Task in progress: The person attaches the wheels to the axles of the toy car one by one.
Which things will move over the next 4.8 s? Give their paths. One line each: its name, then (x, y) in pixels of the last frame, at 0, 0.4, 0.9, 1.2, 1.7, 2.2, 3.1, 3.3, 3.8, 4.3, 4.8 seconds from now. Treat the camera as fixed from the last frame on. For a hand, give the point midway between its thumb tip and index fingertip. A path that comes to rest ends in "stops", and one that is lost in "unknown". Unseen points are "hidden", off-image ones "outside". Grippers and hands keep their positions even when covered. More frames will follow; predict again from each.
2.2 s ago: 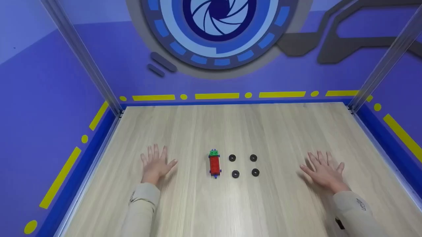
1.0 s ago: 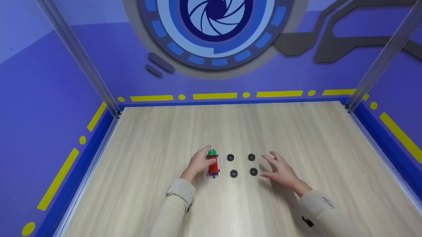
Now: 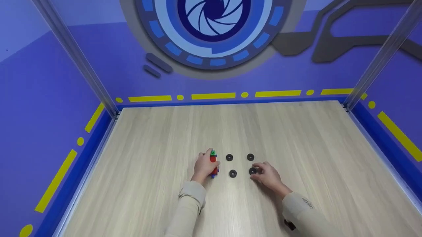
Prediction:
red, green and blue toy car: (214, 164) (214, 164) (208, 163) (206, 162) (207, 163) (211, 165) (216, 167) (218, 168) (221, 168) stops
black toy wheel: (253, 171) (253, 171) (254, 171) (255, 171) (258, 170) (256, 169) (247, 171) (242, 172) (236, 173) (233, 176) (230, 177)
left hand: (218, 157) (217, 157) (211, 156) (208, 155) (207, 156) (211, 157) (218, 159) (219, 160) (222, 161) stops
right hand: (254, 172) (253, 173) (255, 173) (256, 172) (259, 171) (256, 171) (248, 174) (243, 175) (237, 177) (233, 179) (231, 180)

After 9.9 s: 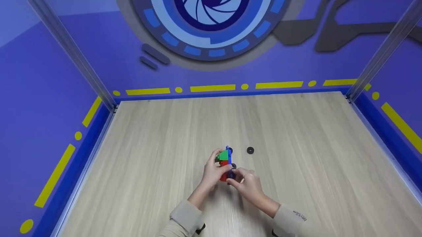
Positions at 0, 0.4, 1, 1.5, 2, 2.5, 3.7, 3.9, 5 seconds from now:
red, green and blue toy car: (226, 165) (225, 165) (224, 169) (217, 169) (217, 169) (217, 169) (216, 170) (217, 170) (221, 171)
black toy wheel: (233, 166) (233, 166) (233, 166) (233, 166) (233, 166) (233, 167) (237, 165) (238, 163) (232, 157)
left hand: (229, 158) (227, 159) (226, 163) (218, 162) (218, 162) (218, 163) (218, 163) (219, 163) (225, 163)
right hand: (231, 178) (232, 177) (232, 180) (235, 174) (234, 167) (233, 168) (237, 167) (238, 166) (232, 160)

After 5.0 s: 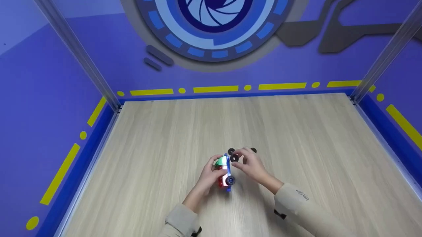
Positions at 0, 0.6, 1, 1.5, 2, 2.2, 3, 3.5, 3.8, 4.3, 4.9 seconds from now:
black toy wheel: (230, 180) (231, 181) (232, 183) (231, 183) (230, 184) (230, 185) (229, 185) (228, 187) stops
black toy wheel: (234, 158) (232, 159) (232, 162) (231, 162) (230, 163) (230, 164) (230, 164) (230, 165) stops
right hand: (234, 160) (233, 162) (232, 164) (231, 165) (231, 166) (231, 166) (231, 166) (230, 168) stops

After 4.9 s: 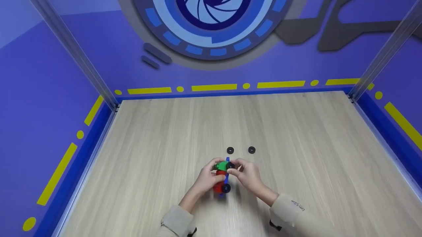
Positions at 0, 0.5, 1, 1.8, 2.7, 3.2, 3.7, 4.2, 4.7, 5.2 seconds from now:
red, green and blue toy car: (222, 177) (222, 176) (224, 178) (224, 172) (225, 170) (227, 173) (228, 174) (227, 172) stops
black toy wheel: (230, 166) (230, 165) (232, 167) (235, 168) (233, 175) hidden hidden hidden hidden hidden
left hand: (228, 170) (229, 170) (230, 171) (227, 167) (229, 172) (231, 174) (233, 175) (230, 170) (222, 163) (226, 171)
right hand: (231, 169) (231, 169) (233, 170) (236, 170) (236, 167) (234, 171) (233, 173) (235, 172) (238, 172) (239, 174)

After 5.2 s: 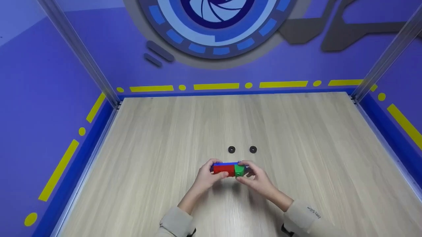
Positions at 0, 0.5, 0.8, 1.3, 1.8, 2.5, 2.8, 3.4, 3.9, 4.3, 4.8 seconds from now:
red, green and blue toy car: (229, 169) (229, 171) (229, 171) (230, 168) (228, 168) (218, 166) stops
left hand: (228, 169) (228, 172) (228, 172) (226, 163) (225, 161) (215, 158) stops
right hand: (240, 173) (241, 174) (240, 174) (239, 174) (236, 176) (245, 161) (250, 154) (254, 151) (256, 151) (255, 151) (255, 154)

